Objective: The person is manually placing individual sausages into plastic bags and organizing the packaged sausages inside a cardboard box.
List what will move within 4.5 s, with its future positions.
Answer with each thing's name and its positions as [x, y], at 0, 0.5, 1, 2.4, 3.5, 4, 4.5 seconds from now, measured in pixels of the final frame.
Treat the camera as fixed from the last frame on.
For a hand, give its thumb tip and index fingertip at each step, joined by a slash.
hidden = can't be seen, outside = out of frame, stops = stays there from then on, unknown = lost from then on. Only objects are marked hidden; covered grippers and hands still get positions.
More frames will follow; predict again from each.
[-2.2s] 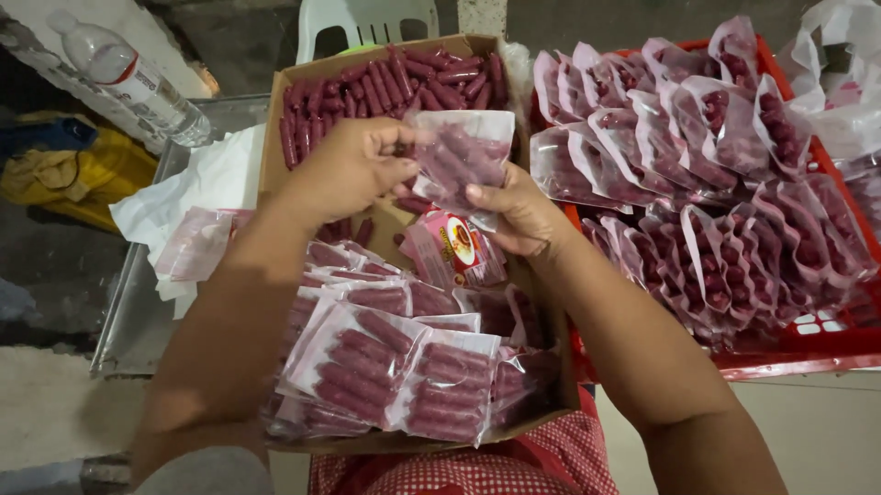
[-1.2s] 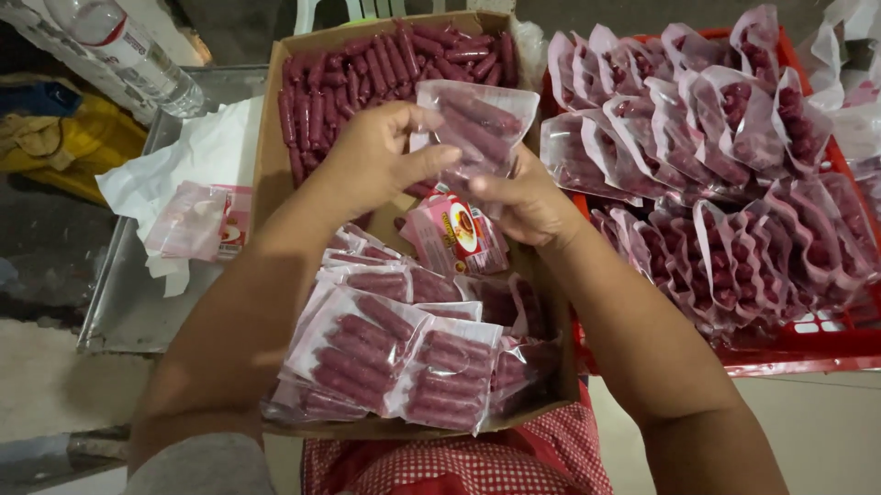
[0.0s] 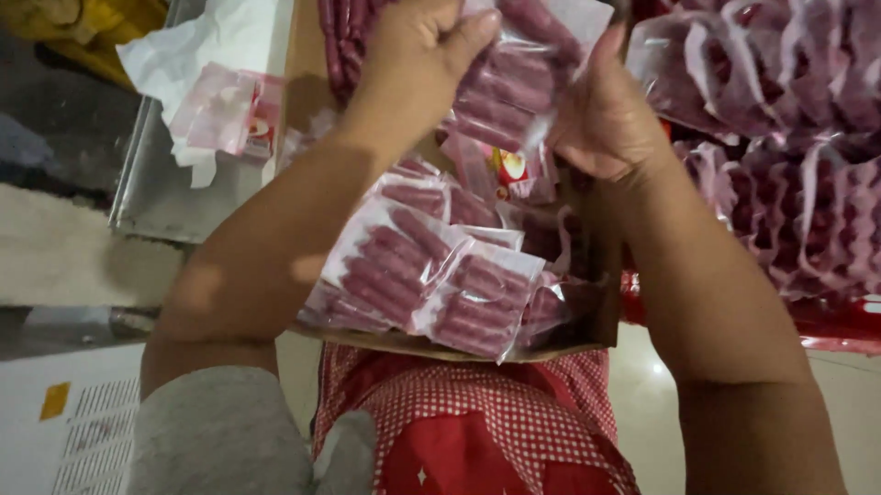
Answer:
clear pink plastic bag of sausages: [523, 66] [525, 255] [555, 305] stops
pink labeled plastic bag: hidden hidden hidden outside [592, 63] [577, 74] [584, 63]
left hand: [489, 23]/[475, 51] [511, 214]/[515, 222] [523, 285]/[529, 284] [523, 19]/[515, 24] [318, 102]/[289, 69] [303, 109]/[292, 76] [301, 106]/[289, 73]
right hand: [615, 33]/[519, 2] [602, 35]/[562, 40] [610, 25]/[569, 39] [566, 45]/[539, 52] [597, 64]/[601, 71] [566, 85]/[580, 88] [570, 79]/[585, 69]

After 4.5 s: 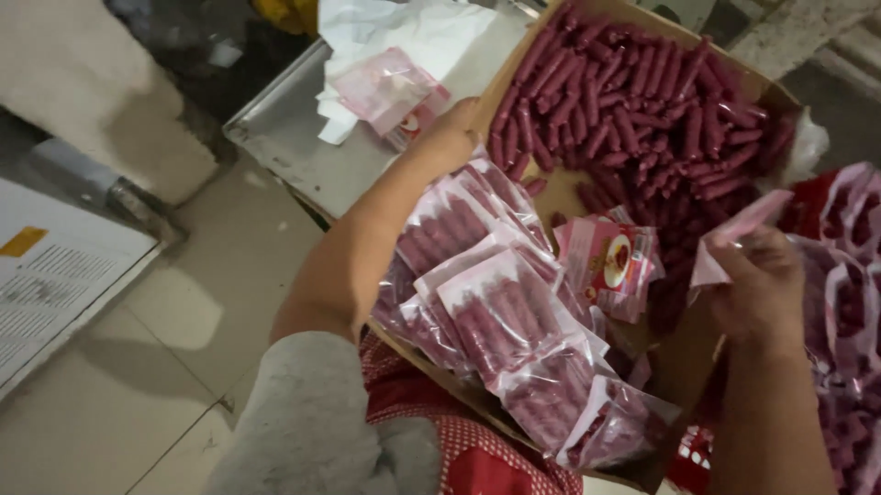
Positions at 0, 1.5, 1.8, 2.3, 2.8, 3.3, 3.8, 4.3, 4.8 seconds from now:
pink labeled plastic bag: [736, 237] [722, 236] [747, 250] [790, 241] [803, 242] [787, 244] [798, 239] [815, 239] [795, 239]
stack of empty pink labeled bags: [607, 264] [607, 264] [607, 264] [607, 264] [607, 264] [607, 264] [626, 260] [580, 114] [564, 128]
left hand: [475, 131]/[476, 99] [477, 123]/[486, 94] [479, 132]/[488, 102] [488, 132]/[489, 105] [595, 156]/[619, 146] [626, 247]/[617, 208] [641, 235]/[616, 239] [553, 74]/[561, 81] [595, 254]/[597, 245]
right hand: [716, 241]/[735, 241] [740, 238]/[743, 236] [733, 240]/[743, 249] [799, 232]/[814, 234] [828, 229]/[837, 230] [815, 233]/[822, 230] [831, 227]/[833, 224] [850, 228]/[849, 225] [831, 226]/[824, 217]

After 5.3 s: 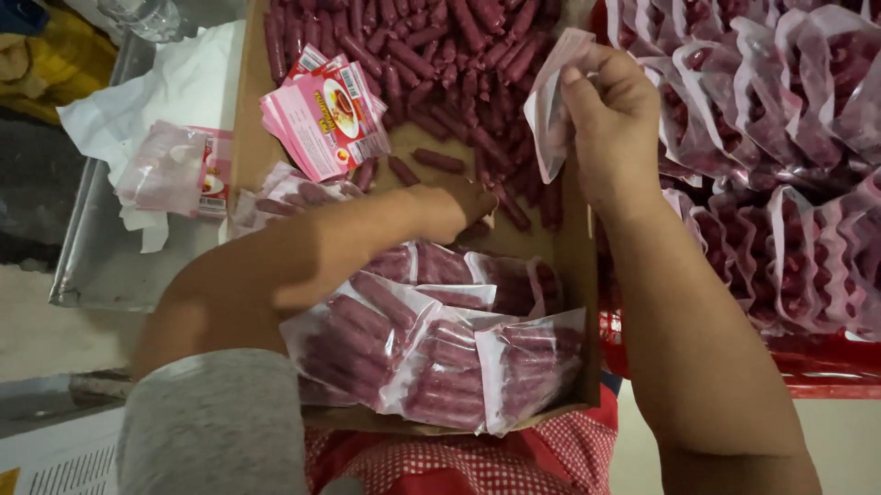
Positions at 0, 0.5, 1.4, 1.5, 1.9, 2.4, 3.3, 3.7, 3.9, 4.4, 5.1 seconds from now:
pink labeled plastic bag: [553, 103] [548, 105] [539, 115] [538, 115] [509, 140] [500, 156] [483, 175] [490, 165] [492, 162] [469, 74] [496, 83]
handful of red sausages: [471, 220] [415, 184] [458, 189] [458, 189] [386, 154] [348, 233] [428, 176] [469, 177] [480, 193] [442, 115] [513, 124]
left hand: [455, 220]/[490, 211] [435, 173]/[446, 177] [437, 197]/[475, 169] [453, 197]/[474, 173] [419, 155]/[442, 125] [448, 174]/[482, 139] [474, 177]/[472, 125] [480, 141]/[479, 111] [458, 159]/[488, 141] [436, 82]/[446, 24] [475, 46]/[483, 22]
right hand: [569, 69]/[558, 69] [561, 74]/[551, 78] [549, 82]/[539, 80] [548, 83]/[538, 81] [520, 120]/[516, 94] [507, 143]/[491, 112] [499, 124]/[490, 127] [508, 116]/[491, 121] [526, 104]/[500, 108] [527, 95]/[532, 45] [526, 94]/[508, 90]

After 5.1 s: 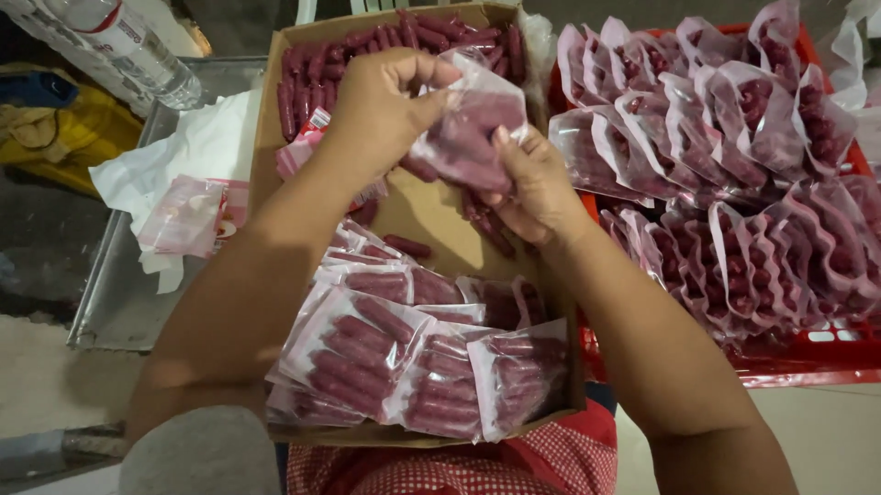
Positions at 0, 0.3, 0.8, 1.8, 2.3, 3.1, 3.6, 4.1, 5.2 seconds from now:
pink labeled plastic bag: [471, 127] [475, 130] [464, 164] [476, 153] [475, 158] [479, 283] [465, 270] stops
pink labeled plastic bag: hidden hidden hidden hidden hidden hidden [347, 166] [334, 105] [519, 147]
handful of red sausages: [468, 140] [481, 141] [464, 174] [474, 161] [472, 162] hidden hidden hidden hidden
left hand: [454, 101]/[459, 84] [449, 102]/[458, 74] [428, 114]/[440, 104] [421, 117]/[416, 116] [443, 114]/[436, 125] [472, 277]/[470, 278] [336, 165]/[319, 135] [308, 107]/[310, 107] [476, 138]/[463, 131]
right hand: [496, 135]/[482, 133] [493, 147]/[478, 130] [480, 161]/[457, 150] [476, 175]/[460, 142] [509, 138]/[479, 121] [519, 125]/[528, 121] [519, 130]/[522, 116] [492, 155]/[490, 141] [498, 128]/[507, 136]

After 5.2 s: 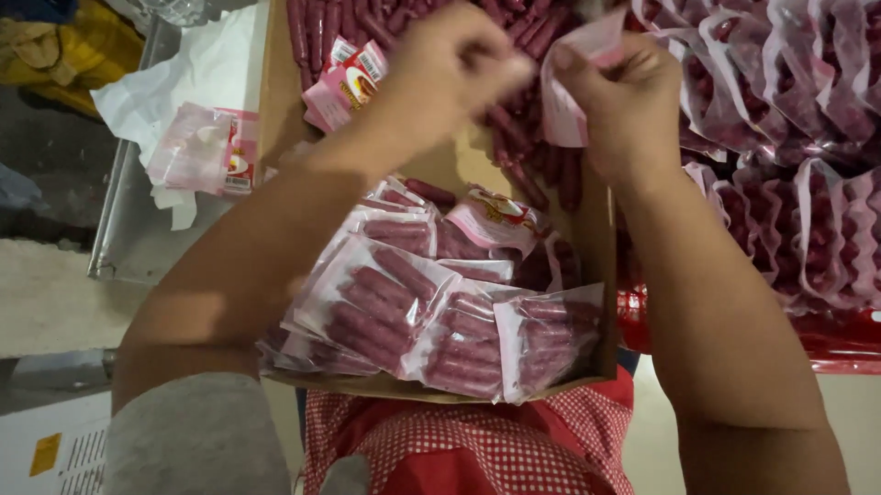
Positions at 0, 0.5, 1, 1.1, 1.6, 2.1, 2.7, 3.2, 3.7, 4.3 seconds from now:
pink labeled plastic bag: [578, 80] [548, 83] [582, 81] [585, 78] [594, 70] [591, 73] [590, 73] [588, 74] [548, 108] [533, 117]
handful of red sausages: hidden hidden hidden [442, 174] [434, 149] [489, 149] [521, 170] [525, 192] [439, 143] [479, 165]
left hand: [525, 67]/[510, 56] [515, 70]/[494, 82] [437, 197]/[430, 160] [432, 188]/[434, 160] [471, 139]/[476, 129] [506, 136]/[498, 135] [520, 163]/[530, 171] [512, 198]/[528, 189] [457, 159]/[463, 120] [486, 195]/[503, 148]
right hand: [555, 53]/[564, 64] [579, 62]/[580, 17] [623, 29]/[642, 82] [626, 29]/[640, 74] [631, 25]/[633, 61] [632, 30]/[622, 47] [628, 23]/[620, 42] [628, 32]/[622, 46] [562, 61]/[557, 39] [537, 95]/[523, 78]

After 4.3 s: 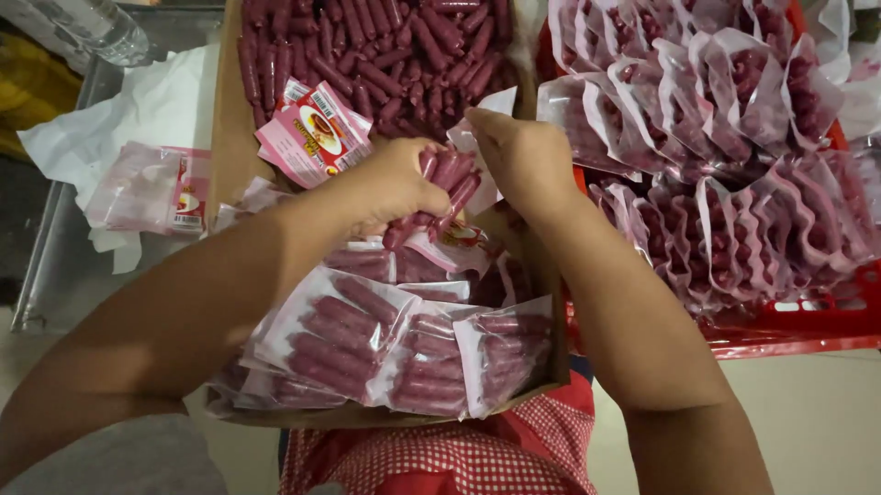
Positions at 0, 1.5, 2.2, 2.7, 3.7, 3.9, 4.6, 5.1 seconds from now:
pink labeled plastic bag: [482, 148] [489, 142] [508, 128] [494, 140] [465, 112] [472, 108] [496, 96] [498, 82]
handful of red sausages: [436, 193] [468, 139] [503, 115] [494, 148] [468, 114] [475, 113] [497, 101] [498, 91]
left hand: [445, 219]/[457, 176] [461, 168]/[467, 135] [537, 105]/[515, 93] [475, 162]/[486, 132] [423, 117]/[422, 75] [441, 111]/[442, 77] [450, 130]/[451, 100] [439, 132]/[440, 110]
right hand: [484, 129]/[470, 114] [481, 106]/[475, 99] [506, 104]/[500, 130] [506, 100]/[491, 100] [478, 117]/[474, 110] [486, 106]/[479, 84] [517, 75]/[499, 70] [518, 85]/[506, 69]

